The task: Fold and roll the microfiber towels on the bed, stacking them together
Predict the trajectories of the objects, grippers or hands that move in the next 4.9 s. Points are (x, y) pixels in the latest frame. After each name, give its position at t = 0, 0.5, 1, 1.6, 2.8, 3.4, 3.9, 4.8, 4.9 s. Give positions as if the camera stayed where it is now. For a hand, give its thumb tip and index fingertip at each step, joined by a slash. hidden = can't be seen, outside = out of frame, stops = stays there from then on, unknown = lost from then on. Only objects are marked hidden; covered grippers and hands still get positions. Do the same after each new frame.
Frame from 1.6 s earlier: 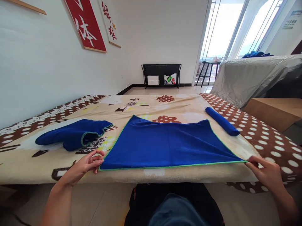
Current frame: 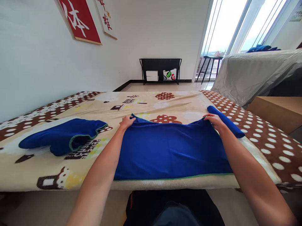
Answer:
blue microfiber towel with green trim: (170, 149) (169, 149) (168, 144) (168, 142) (168, 145) stops
left hand: (135, 118)/(132, 117) (129, 114)/(127, 112) (129, 117)/(126, 112) (130, 118)/(126, 112) (100, 176)/(96, 185) (91, 179)/(90, 186) (114, 170)/(115, 159) (130, 169)/(128, 156) (115, 174)/(115, 160)
right hand: (202, 118)/(203, 118) (208, 116)/(206, 115) (213, 113)/(214, 112) (209, 110)/(209, 110) (241, 169)/(244, 171) (244, 171)/(247, 176) (221, 163)/(219, 154) (222, 170)/(222, 158) (233, 173)/(233, 161)

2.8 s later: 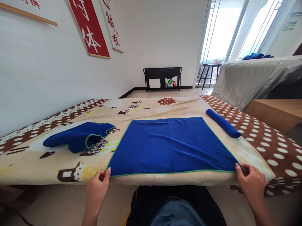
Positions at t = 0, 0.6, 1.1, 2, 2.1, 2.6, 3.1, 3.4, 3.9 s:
left hand: (110, 169)/(106, 177) (103, 171)/(102, 178) (123, 162)/(123, 153) (136, 163)/(134, 152) (123, 167)/(124, 155) (162, 135)/(165, 126) (152, 130)/(150, 126) (135, 131)/(133, 127) (167, 125)/(167, 122)
right hand: (238, 165)/(241, 167) (240, 167)/(244, 172) (217, 158)/(215, 150) (219, 165)/(219, 154) (228, 168)/(229, 157) (171, 139)/(168, 133) (183, 130)/(184, 126) (202, 130)/(202, 127) (168, 128)/(169, 123)

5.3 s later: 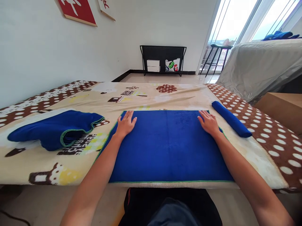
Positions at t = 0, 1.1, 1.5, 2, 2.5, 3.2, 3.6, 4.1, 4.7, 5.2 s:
blue microfiber towel with green trim: (168, 143) (169, 144) (168, 144) (168, 144) (168, 144) (169, 143) (174, 143) (168, 130) (165, 118) (162, 121)
left hand: (136, 119)/(134, 113) (100, 178)/(98, 164) (115, 161)/(121, 144) (164, 125)/(164, 118) (167, 118)/(165, 114) (167, 110)/(165, 107) (159, 97)/(159, 96) (88, 68)/(89, 68) (58, 64)/(65, 59) (69, 75)/(71, 71)
right hand: (198, 119)/(198, 113) (246, 181)/(245, 167) (221, 191)/(214, 180) (174, 207)/(162, 191) (188, 205)/(178, 186) (186, 204)/(177, 184) (224, 193)/(215, 176) (249, 92)/(259, 98) (255, 68)/(259, 67) (253, 77)/(248, 75)

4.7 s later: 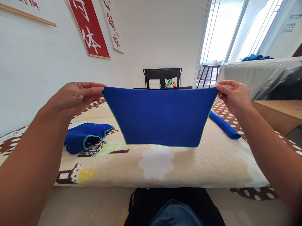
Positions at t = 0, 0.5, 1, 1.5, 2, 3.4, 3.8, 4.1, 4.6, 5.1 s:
blue microfiber towel with green trim: (161, 117) (160, 120) (162, 120) (165, 113) (168, 141) (169, 144) stops
left hand: (103, 90)/(104, 87) (106, 96)/(105, 93) (103, 93)/(100, 94) (119, 90)/(116, 91) (127, 155)/(125, 156) (167, 153)/(168, 145) (149, 163)/(147, 151) (141, 167)/(140, 156) stops
right hand: (214, 86)/(218, 85) (214, 90)/(214, 89) (219, 87)/(222, 91) (212, 86)/(215, 88) (213, 152)/(215, 155) (169, 154)/(167, 146) (188, 160)/(190, 150) (200, 165)/(201, 155) stops

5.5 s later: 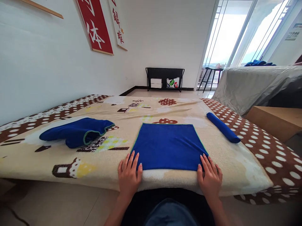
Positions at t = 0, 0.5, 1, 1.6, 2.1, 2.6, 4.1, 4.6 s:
left hand: (141, 166)/(140, 154) (140, 166)/(140, 154) (140, 166)/(139, 155) (141, 161)/(143, 153) (157, 149)/(156, 141) (157, 146)/(160, 137) (164, 129)/(163, 124) (152, 129)/(150, 125)
right hand: (200, 167)/(201, 157) (200, 167)/(200, 157) (200, 167)/(201, 157) (194, 161)/(195, 155) (181, 150)/(184, 141) (178, 145)/(177, 137) (173, 130)/(173, 125) (185, 130)/(186, 126)

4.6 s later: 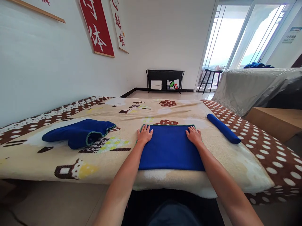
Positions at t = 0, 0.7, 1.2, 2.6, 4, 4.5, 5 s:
left hand: (153, 130)/(151, 126) (141, 173)/(146, 159) (128, 170)/(133, 164) (124, 172)/(129, 168) (139, 163)/(134, 164) (150, 172)/(156, 161) (165, 177)/(173, 165)
right hand: (186, 130)/(187, 127) (198, 173)/(194, 163) (214, 170)/(211, 165) (219, 175)/(217, 172) (208, 165)/(212, 164) (196, 173)/(193, 164) (178, 178)/(174, 166)

